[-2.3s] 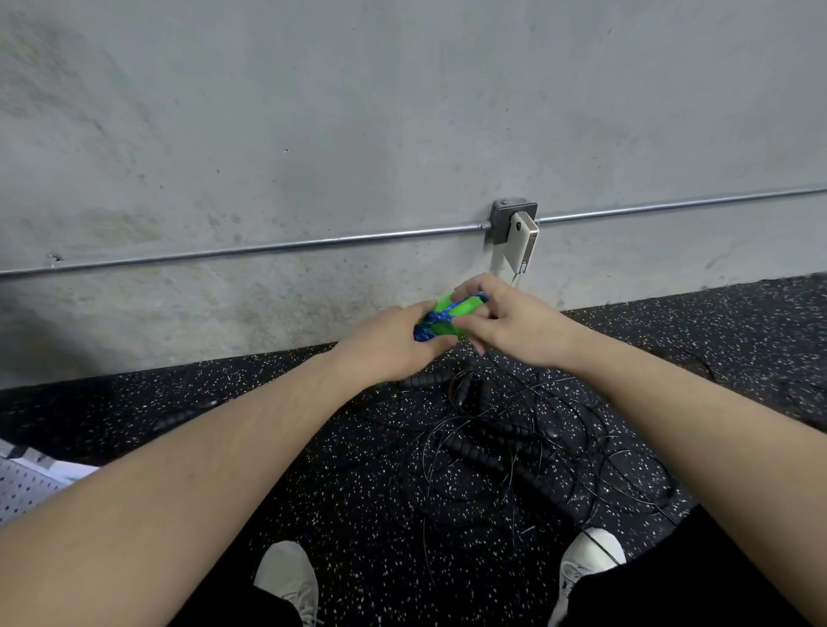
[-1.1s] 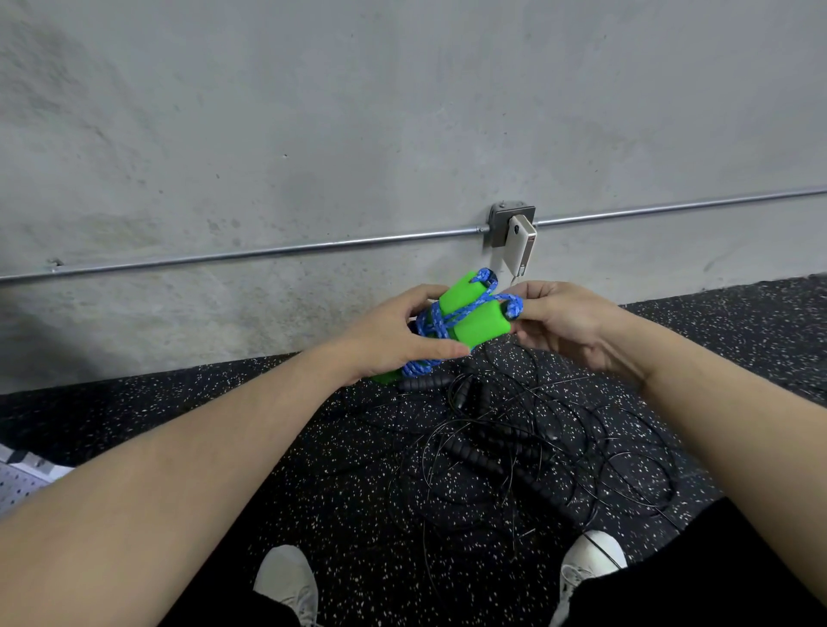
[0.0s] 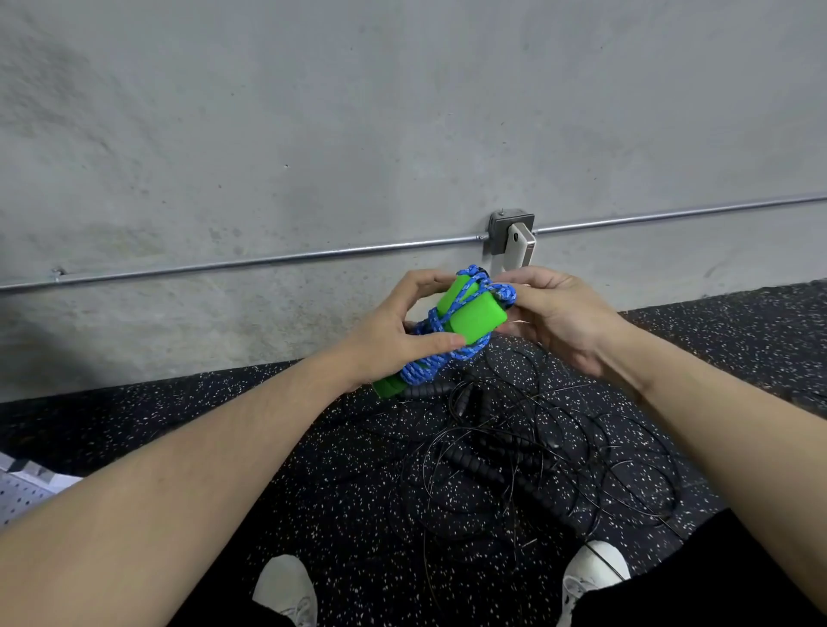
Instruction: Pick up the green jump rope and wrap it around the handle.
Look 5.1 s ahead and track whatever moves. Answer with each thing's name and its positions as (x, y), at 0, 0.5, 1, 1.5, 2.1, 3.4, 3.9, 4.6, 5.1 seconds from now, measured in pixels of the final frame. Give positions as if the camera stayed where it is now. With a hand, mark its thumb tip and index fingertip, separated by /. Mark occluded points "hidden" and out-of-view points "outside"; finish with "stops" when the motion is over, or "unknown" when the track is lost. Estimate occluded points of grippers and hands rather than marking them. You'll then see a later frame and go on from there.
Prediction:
green-handled jump rope with blue cord: (446, 332) (447, 334) (453, 352) (453, 339) (451, 330) (448, 337) (443, 341) (438, 333) (457, 354)
left hand: (467, 341)/(459, 282) (457, 353)/(467, 283) (466, 361)/(489, 314) (455, 350)/(477, 307) (450, 349)/(476, 307) (477, 354)/(475, 299) (480, 352)/(470, 298) (468, 339)/(458, 284) (476, 335)/(464, 293)
right hand: (497, 293)/(490, 290) (493, 318)/(488, 317) (507, 342)/(504, 338) (488, 319)/(477, 330) (487, 315)/(489, 305) (486, 307)/(485, 300) (480, 289)/(481, 285) (485, 270)/(484, 269) (471, 275)/(484, 271)

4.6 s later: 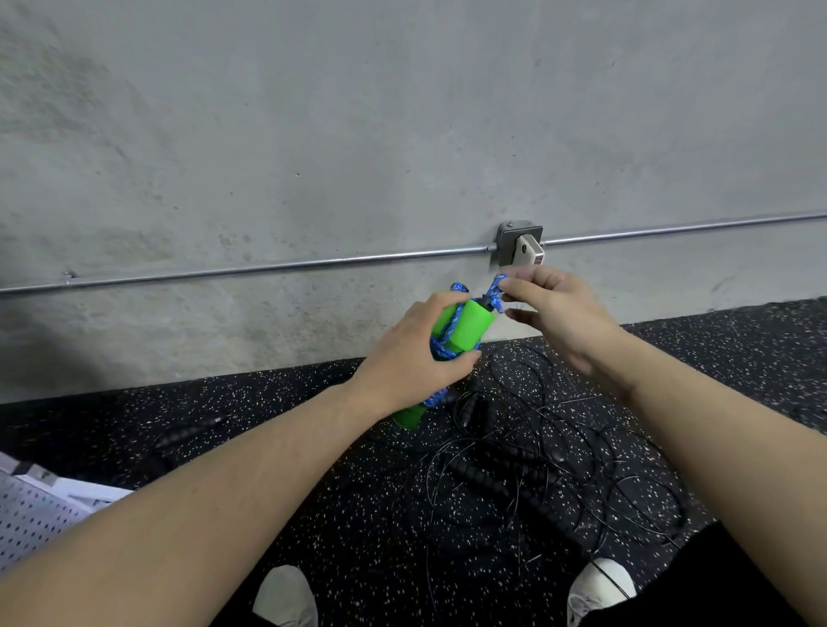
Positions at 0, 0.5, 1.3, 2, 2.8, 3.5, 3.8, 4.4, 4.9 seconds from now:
green-handled jump rope with blue cord: (448, 346) (467, 368) (458, 391) (428, 362) (226, 424) (159, 590) (161, 597) (155, 572) (115, 584)
left hand: (479, 353)/(469, 298) (487, 350)/(476, 306) (477, 308)/(499, 353) (457, 302)/(450, 307) (227, 401)/(220, 380) (162, 537)/(139, 531) (173, 539)/(140, 529) (164, 564)/(139, 538) (236, 534)/(242, 523)
right hand: (497, 284)/(496, 283) (483, 289)/(496, 285) (488, 281)/(493, 274) (478, 280)/(478, 265) (286, 382)/(271, 381) (284, 492)/(273, 497) (285, 509)/(276, 514) (281, 511)/(272, 517) (317, 493)/(307, 499)

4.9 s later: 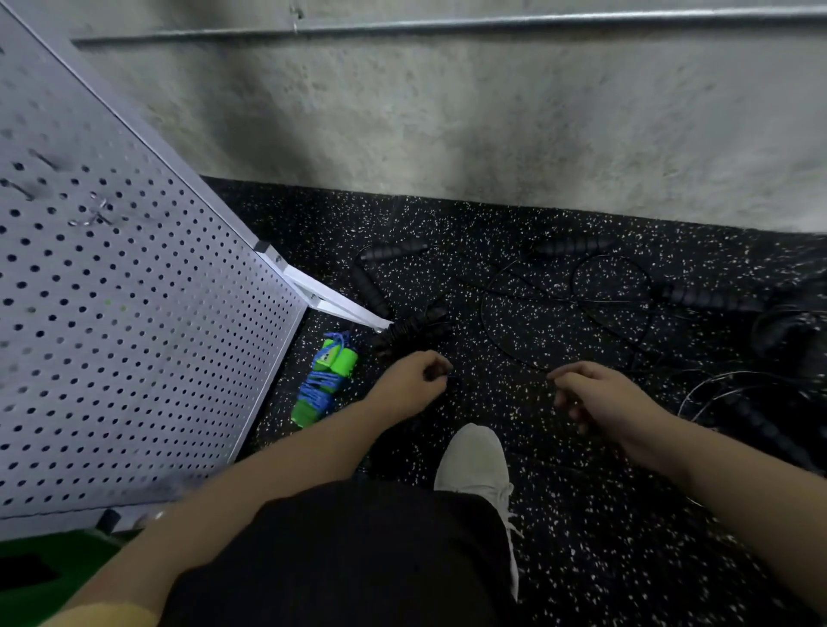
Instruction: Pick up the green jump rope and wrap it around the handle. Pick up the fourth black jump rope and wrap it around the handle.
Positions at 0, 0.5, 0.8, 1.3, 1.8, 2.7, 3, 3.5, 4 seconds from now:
black jump rope: (370, 291) (370, 291) (370, 291) (374, 271) (392, 263) outside outside outside outside
left hand: (448, 381)/(452, 371) (474, 328)/(477, 316) (422, 282)/(419, 277) (398, 298)/(390, 269) (410, 267)/(399, 266) outside outside outside outside
right hand: (563, 380)/(547, 381) (572, 378)/(559, 379) (532, 344)/(523, 347) (524, 342)/(514, 343) (556, 328)/(543, 329) outside outside outside outside

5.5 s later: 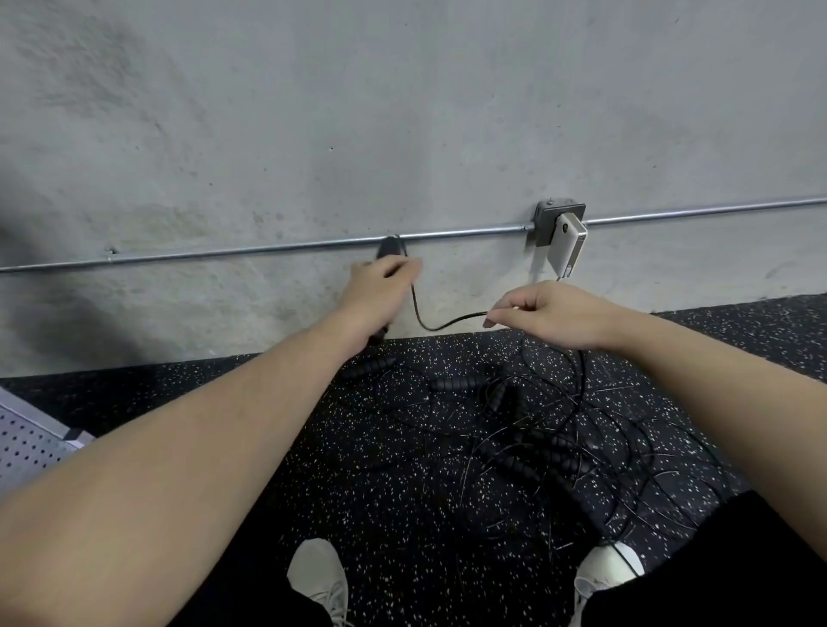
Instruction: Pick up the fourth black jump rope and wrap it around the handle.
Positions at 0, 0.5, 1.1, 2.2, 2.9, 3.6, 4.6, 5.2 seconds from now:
black jump rope: (386, 278) (432, 271) (393, 278) (396, 293) (471, 277) (385, 296) (397, 275) (401, 267)
left hand: (425, 259)/(423, 262) (460, 250)/(453, 277) (437, 263)/(444, 256) (419, 251)/(428, 257) (493, 272)/(498, 282) (402, 264)/(411, 257) (418, 249)/(421, 274) (437, 261)/(436, 249)
right hand: (486, 306)/(482, 322) (500, 328)/(514, 334) (508, 308)/(509, 335) (532, 282)/(526, 305) (514, 267)/(514, 303) (529, 285)/(527, 296) (520, 346)/(520, 356) (506, 314)/(517, 320)

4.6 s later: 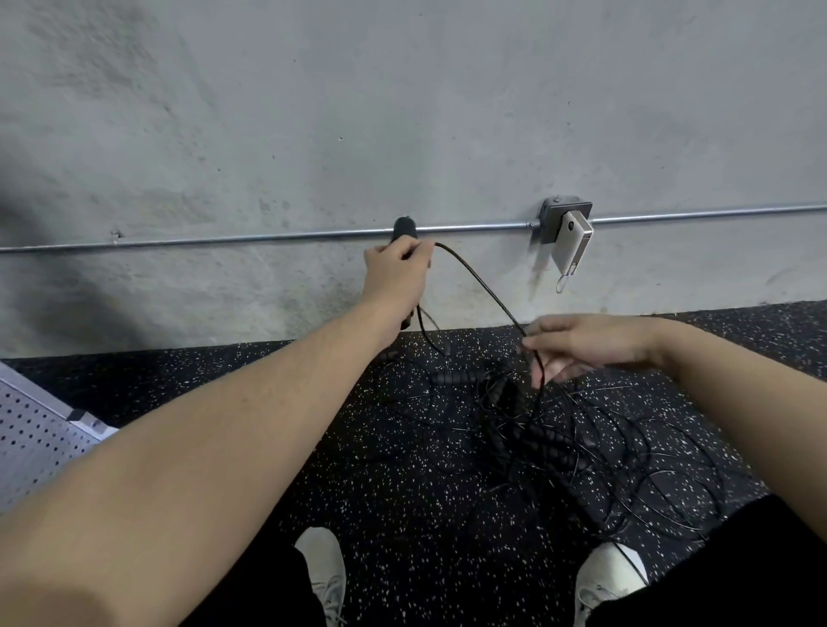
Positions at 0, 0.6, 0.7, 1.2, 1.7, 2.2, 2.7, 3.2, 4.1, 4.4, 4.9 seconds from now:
black jump rope: (404, 265) (409, 257) (404, 250) (533, 303) (527, 276) (482, 295) (581, 299) (434, 288) (569, 276) (488, 282) (545, 303)
left hand: (426, 240)/(429, 265) (444, 252)/(444, 240) (442, 259)/(444, 237) (557, 328)/(559, 330) (557, 289)/(560, 305) (533, 292)/(534, 292) (606, 316)/(600, 349) (491, 300)/(480, 287) (592, 284)/(570, 334) (515, 262)/(516, 305) (569, 317)/(550, 319)
right hand: (524, 340)/(523, 349) (512, 308)/(522, 313) (520, 311)/(531, 317) (562, 319)/(571, 330) (587, 406)/(610, 423) (617, 347)/(596, 355) (633, 401)/(654, 423) (618, 374)/(608, 388) (571, 406)/(569, 408) (578, 396)/(578, 400) (584, 361)/(578, 366)

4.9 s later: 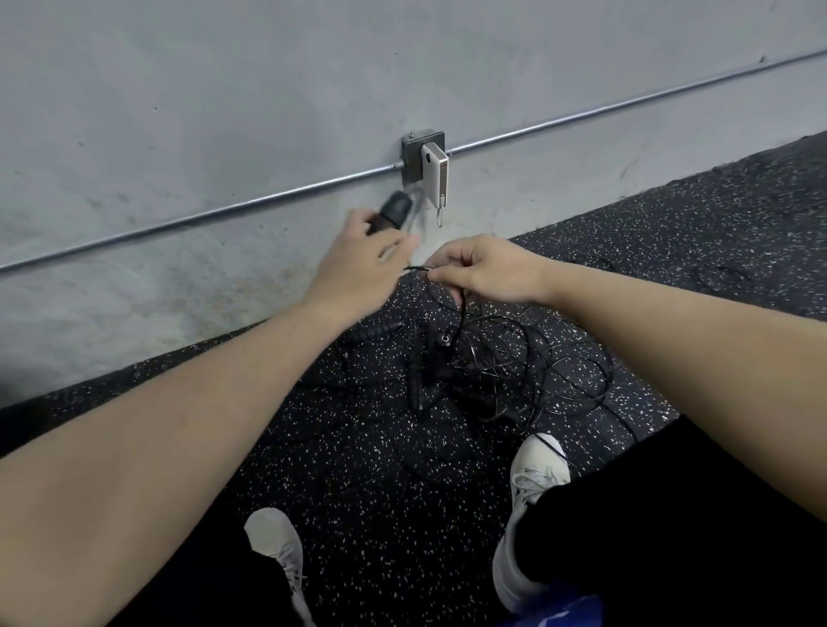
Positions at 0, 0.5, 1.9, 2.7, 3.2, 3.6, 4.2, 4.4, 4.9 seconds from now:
black jump rope: (384, 229) (431, 223) (415, 204) (480, 250) (483, 235) (474, 239) (484, 251) (496, 254) (483, 241)
left hand: (406, 236)/(400, 244) (445, 236)/(430, 270) (441, 215)/(436, 237) (521, 267)/(512, 274) (518, 244)/(514, 242) (500, 211)/(494, 209) (510, 242)/(516, 263) (511, 254)/(519, 286) (502, 207)/(516, 226)
right hand: (431, 273)/(427, 280) (446, 268)/(454, 284) (483, 291)/(497, 303) (513, 229)/(502, 236) (536, 208)/(519, 224) (504, 263)/(497, 256) (515, 191)/(517, 196) (537, 178)/(539, 186) (507, 274)/(493, 266)

